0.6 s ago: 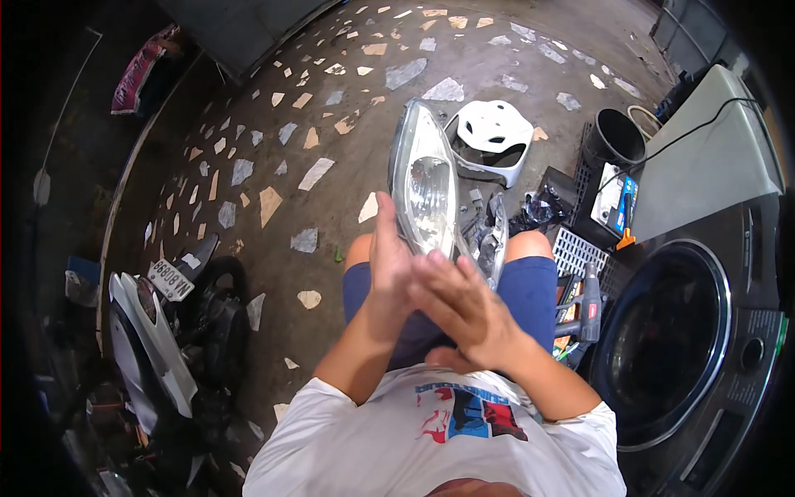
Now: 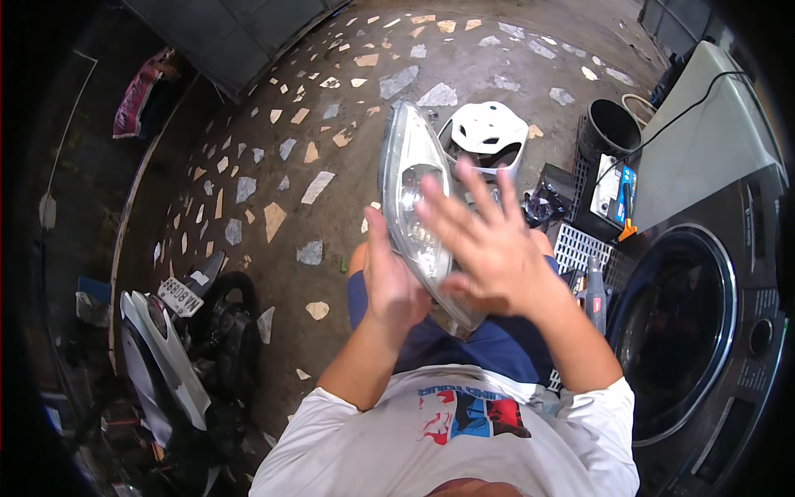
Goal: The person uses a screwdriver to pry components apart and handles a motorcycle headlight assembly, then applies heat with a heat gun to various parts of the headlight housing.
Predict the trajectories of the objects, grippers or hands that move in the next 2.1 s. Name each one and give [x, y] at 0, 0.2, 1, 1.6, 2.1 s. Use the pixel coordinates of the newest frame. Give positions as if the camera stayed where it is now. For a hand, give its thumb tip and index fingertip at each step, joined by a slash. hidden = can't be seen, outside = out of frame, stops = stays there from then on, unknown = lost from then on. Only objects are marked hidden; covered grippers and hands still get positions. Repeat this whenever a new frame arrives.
clear motorcycle headlight assembly: [419, 209] [406, 205] [394, 188] [389, 193] [383, 196]
gray heat gun with red label: [595, 299] [595, 299] [604, 295] [600, 219] [589, 126]
left hand: [362, 209]/[420, 182] [350, 202]/[398, 179] [350, 199]/[375, 174] [347, 207]/[369, 179] [349, 216]/[359, 192]
right hand: [443, 279]/[425, 211] [535, 285]/[542, 268] [584, 309]/[594, 316] [611, 251]/[644, 231] [618, 180]/[650, 149]

